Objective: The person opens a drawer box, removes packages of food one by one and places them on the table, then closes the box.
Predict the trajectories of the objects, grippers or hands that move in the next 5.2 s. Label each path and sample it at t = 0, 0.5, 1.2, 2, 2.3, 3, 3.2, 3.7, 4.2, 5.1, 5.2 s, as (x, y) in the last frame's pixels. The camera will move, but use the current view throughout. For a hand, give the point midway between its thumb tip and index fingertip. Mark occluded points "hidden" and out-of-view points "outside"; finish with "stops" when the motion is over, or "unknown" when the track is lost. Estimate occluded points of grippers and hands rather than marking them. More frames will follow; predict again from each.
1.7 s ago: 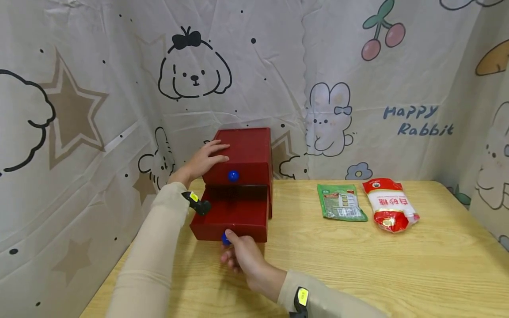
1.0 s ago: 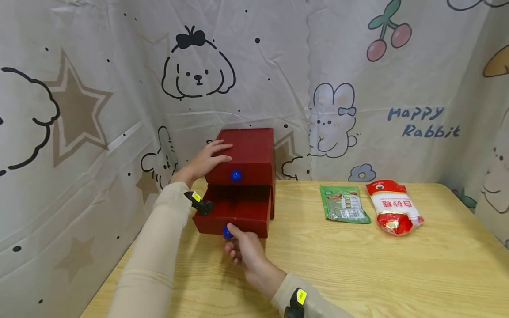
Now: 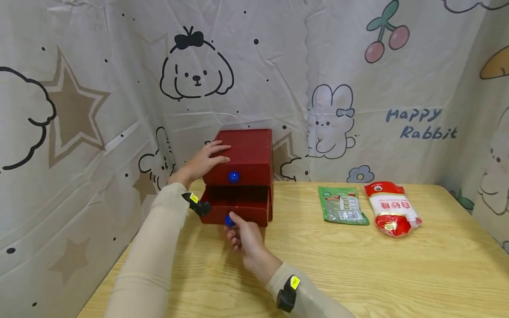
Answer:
red drawer with blue knob: (233, 212) (236, 206) (239, 196) stops
red drawer with blue knob: hidden hidden (235, 212) (235, 212) (235, 212) (240, 211) (240, 211) (241, 213) (241, 216) (238, 224) (238, 225)
right hand: (228, 218) (230, 212) (236, 198) (236, 197) (242, 206) (236, 210) (236, 211) (236, 214) (236, 220) (234, 230) (233, 231)

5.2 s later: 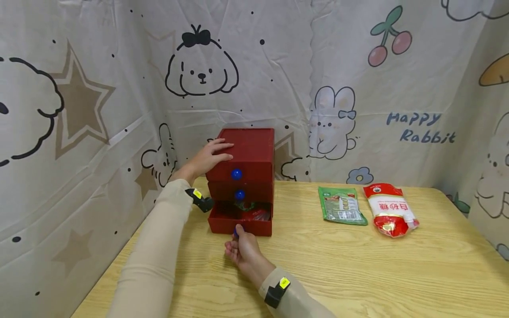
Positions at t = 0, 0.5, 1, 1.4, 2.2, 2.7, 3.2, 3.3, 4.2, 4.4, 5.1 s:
red drawer with blue knob: (240, 222) (239, 228) (238, 236) (238, 241) (235, 245) stops
red Heinz ketchup pouch: (251, 212) (251, 212) (251, 212) (251, 212) (251, 212) (251, 212) (251, 212) (251, 212) (232, 228) stops
right hand: (235, 228) (234, 237) (232, 247) (232, 252) (235, 259) (238, 233) (231, 217) (230, 219) (231, 226) (231, 224) (233, 220)

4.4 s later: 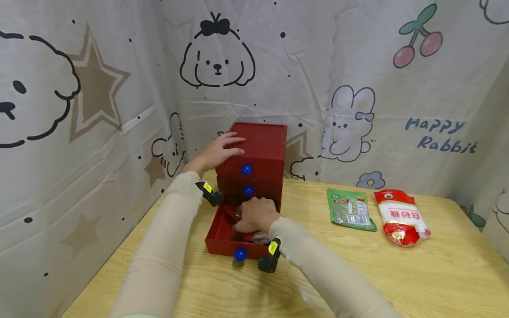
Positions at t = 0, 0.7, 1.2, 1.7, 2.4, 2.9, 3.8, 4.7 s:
red Heinz ketchup pouch: (249, 226) (257, 223) (287, 237) (338, 231) (379, 252) (375, 275) (373, 281) (374, 280)
right hand: (238, 220) (241, 216) (266, 226) (312, 215) (348, 230) (351, 252) (343, 243) (297, 227)

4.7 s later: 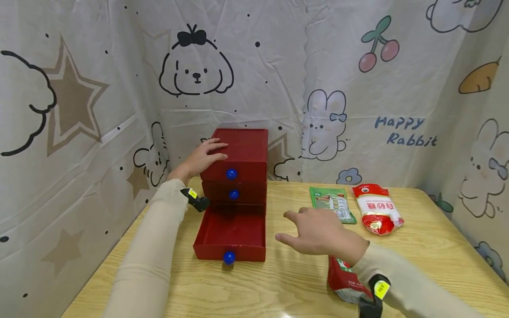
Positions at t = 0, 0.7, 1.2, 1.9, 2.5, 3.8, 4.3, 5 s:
red drawer with blue knob: (231, 242) (231, 242) (231, 242) (229, 240) (229, 237) (230, 226) (231, 222) (234, 216)
right hand: (280, 224) (223, 240) (219, 256) (227, 253) (228, 249) (227, 235) (229, 229) (232, 220)

